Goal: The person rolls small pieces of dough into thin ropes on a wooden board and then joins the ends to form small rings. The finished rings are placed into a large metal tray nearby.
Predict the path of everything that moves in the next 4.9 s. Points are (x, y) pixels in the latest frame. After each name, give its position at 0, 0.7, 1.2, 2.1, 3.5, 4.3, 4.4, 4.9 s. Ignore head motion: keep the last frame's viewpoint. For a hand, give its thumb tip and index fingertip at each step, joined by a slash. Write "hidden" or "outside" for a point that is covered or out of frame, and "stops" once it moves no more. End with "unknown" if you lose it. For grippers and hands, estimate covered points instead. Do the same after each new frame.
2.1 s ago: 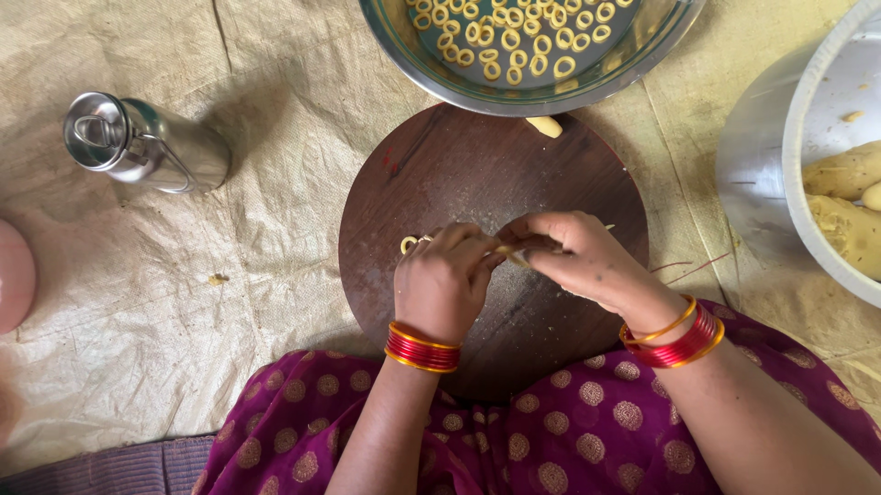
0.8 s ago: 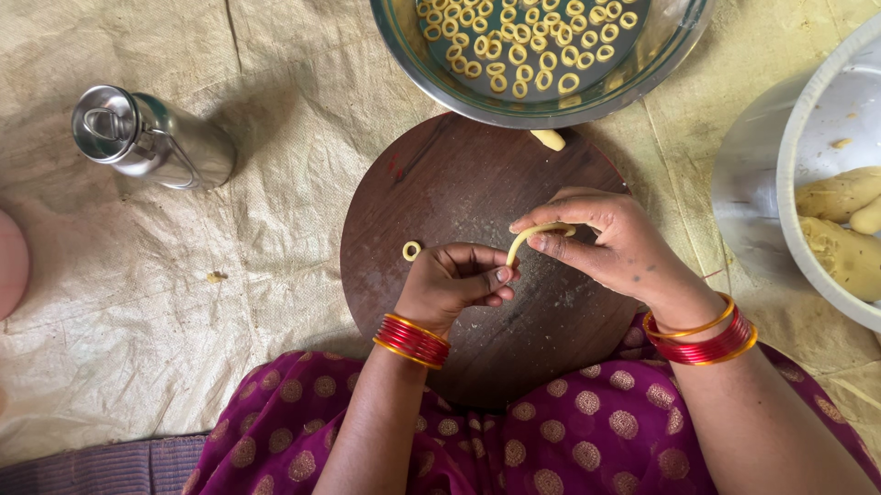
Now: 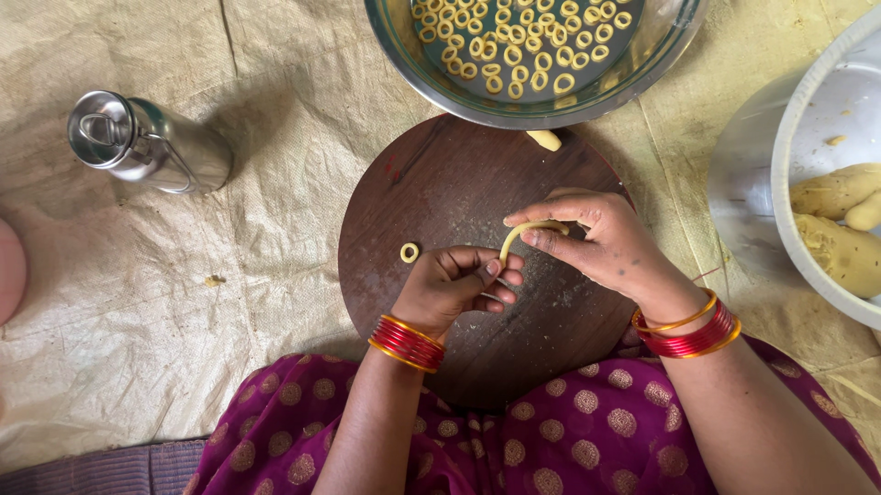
thin dough rope: (531, 226) (510, 236) (503, 236) (535, 241) (557, 230) (563, 217) (563, 218) (560, 236)
small dough ring: hidden hidden hidden (499, 223) (505, 253) (417, 224) (422, 225) (434, 239)
left hand: (497, 263)/(513, 262) (480, 245)/(493, 230) (486, 240)/(487, 220) (486, 232)/(490, 221) (486, 255)/(495, 254) (417, 229)/(412, 217) (421, 229)/(416, 218) (428, 253)/(423, 226)
right hand: (525, 239)/(511, 222) (516, 245)/(509, 227) (506, 252)/(496, 240) (515, 251)/(507, 245) (537, 211)/(498, 237) (535, 205)/(520, 210) (534, 208)/(519, 212) (563, 203)/(555, 200)

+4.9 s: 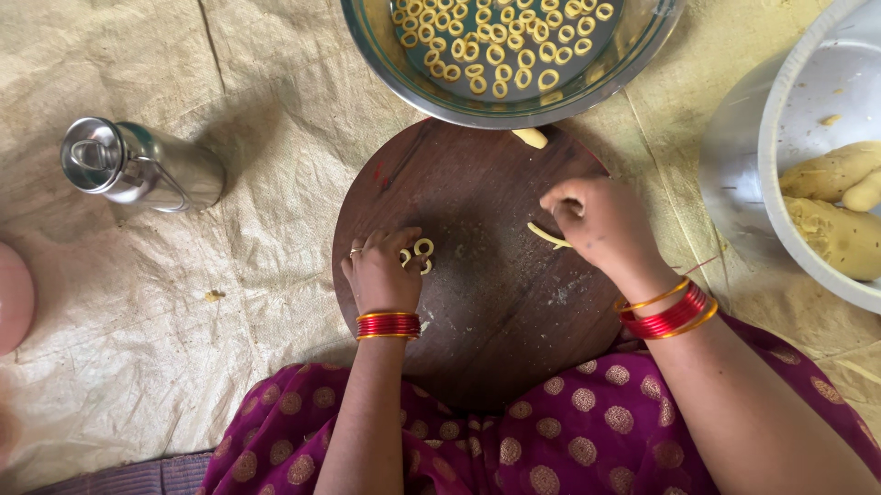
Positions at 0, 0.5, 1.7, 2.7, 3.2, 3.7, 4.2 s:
thin dough rope: (549, 237) (526, 246) (495, 248) (553, 225) (527, 198) (518, 267) (535, 261)
left hand: (421, 259)/(415, 233) (445, 237)/(448, 228) (471, 264)/(483, 264) (464, 269)/(466, 267) (390, 230)/(387, 232) (409, 240)/(403, 236) (498, 287)/(491, 283)
right hand: (550, 204)/(543, 202) (524, 261)/(527, 249) (512, 271)/(497, 256) (474, 276)/(470, 213) (417, 239)/(420, 166) (511, 262)/(520, 197) (556, 261)/(546, 242)

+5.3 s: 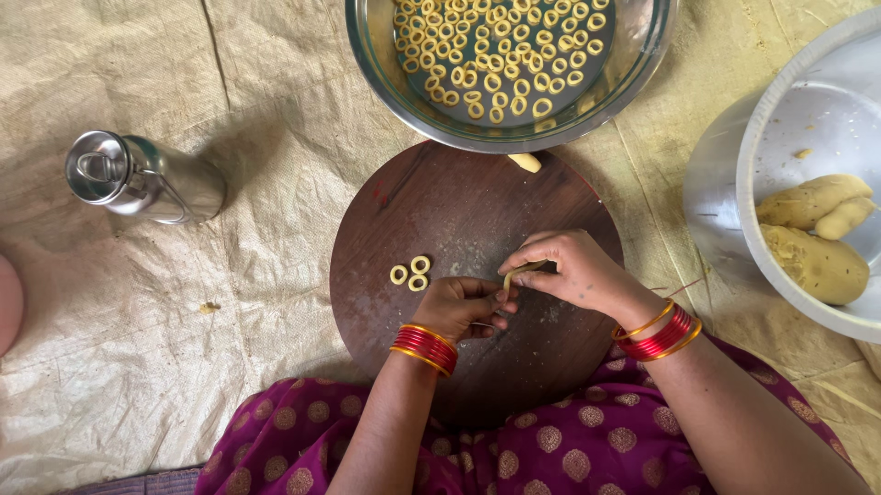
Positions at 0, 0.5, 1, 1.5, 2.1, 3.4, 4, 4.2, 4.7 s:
thin dough rope: (523, 268) (520, 267) (512, 262) (500, 264) (517, 271) (530, 222) (554, 225) (563, 226) (563, 226)
small dough ring: hidden hidden hidden hidden (491, 255) (481, 261) (494, 258) (495, 267) (499, 274)
left hand: (504, 292)/(509, 294) (502, 288)/(509, 294) (491, 280)/(502, 276) (488, 268)/(492, 257) (494, 269)/(494, 250) (488, 281)/(489, 264) (478, 269)/(490, 265) (484, 277)/(490, 270) (479, 274)/(487, 275)
right hand: (515, 282)/(503, 268) (514, 279)/(502, 265) (520, 281)/(500, 259) (503, 280)/(495, 268) (502, 282)/(493, 277) (533, 235)/(529, 219) (506, 268)/(492, 230) (499, 294)/(481, 253) (511, 274)/(493, 257)

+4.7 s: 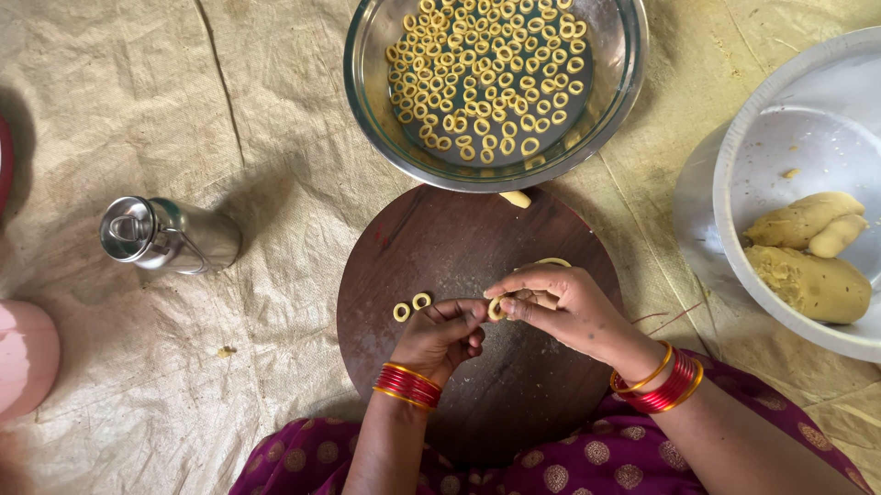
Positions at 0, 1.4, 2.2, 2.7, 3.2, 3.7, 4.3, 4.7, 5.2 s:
thin dough rope: (553, 261) (549, 265) (514, 301) (525, 295) (523, 291) (520, 291) (516, 292) (508, 308) (509, 307)
small dough ring: (497, 308) (413, 289) stops
left hand: (478, 309)/(487, 310) (437, 283)/(426, 280) (491, 307)/(501, 319) (498, 314)/(509, 320) (500, 317)/(506, 319) (503, 316)/(512, 319) (490, 309)/(496, 302) (484, 300)/(491, 287) (495, 302)/(498, 283)
right hand: (506, 309)/(489, 292) (552, 278)/(549, 256) (513, 299)/(502, 292) (514, 292)/(503, 290) (515, 290)/(506, 288) (515, 290)/(504, 287) (515, 298)/(504, 279) (506, 301)/(498, 293) (508, 304)/(501, 304)

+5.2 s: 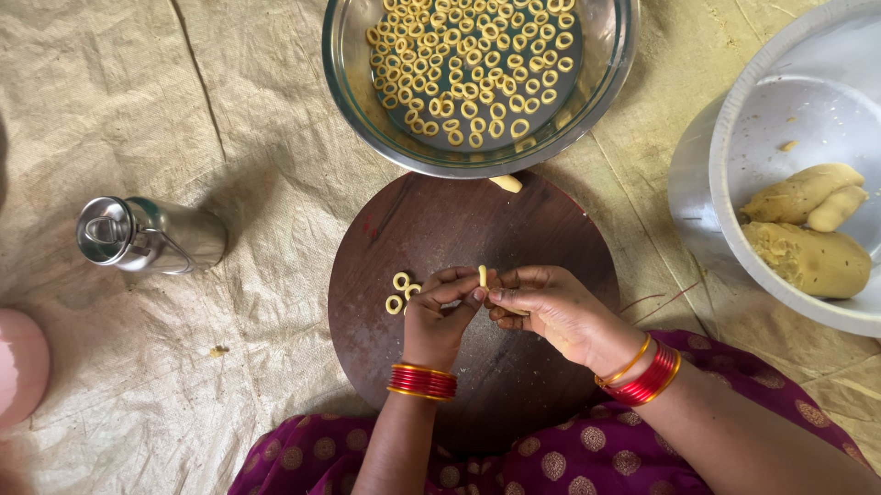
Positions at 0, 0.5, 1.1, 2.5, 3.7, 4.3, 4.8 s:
thin dough rope: (498, 297) (513, 303) (517, 300) (434, 265) stops
small dough ring: (483, 276) (489, 278) (482, 276) (493, 297) (493, 297) (490, 298) (464, 286)
left hand: (484, 292)/(486, 273) (482, 293)/(488, 277) (475, 289)/(481, 274) (483, 311)/(493, 298) (482, 296)/(486, 295) (487, 297)/(489, 296) (458, 294)/(458, 288)
right hand: (498, 293)/(490, 294) (506, 287)/(499, 291) (512, 286)/(507, 291) (508, 284)/(486, 272) (504, 291)/(495, 278) (501, 294)/(493, 279) (511, 276)/(500, 263)

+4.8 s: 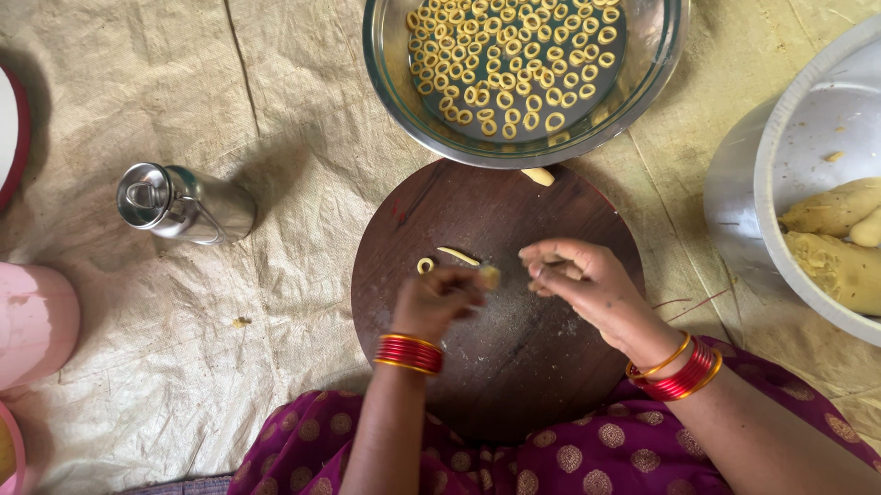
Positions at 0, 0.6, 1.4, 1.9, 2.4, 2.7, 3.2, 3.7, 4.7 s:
thin dough rope: (460, 256) (460, 256) (508, 288) hidden hidden hidden (524, 311) (534, 309) (550, 307)
small dough ring: (489, 278) (411, 269) (422, 269) stops
left hand: (478, 287)/(478, 281) (403, 278)/(401, 277) (391, 278)/(389, 276) (392, 305)/(379, 282) (396, 302)/(375, 278) (402, 304)/(383, 278) (403, 304)/(382, 275) (405, 299)/(391, 284) (465, 317)/(450, 300)
right hand: (535, 272)/(523, 258) (543, 268)/(531, 255) (525, 288)/(524, 280) (499, 308)/(512, 241) (496, 327)/(499, 249) (486, 245)/(482, 181) (547, 328)/(550, 241) (479, 237)/(480, 168) (568, 307)/(567, 295)

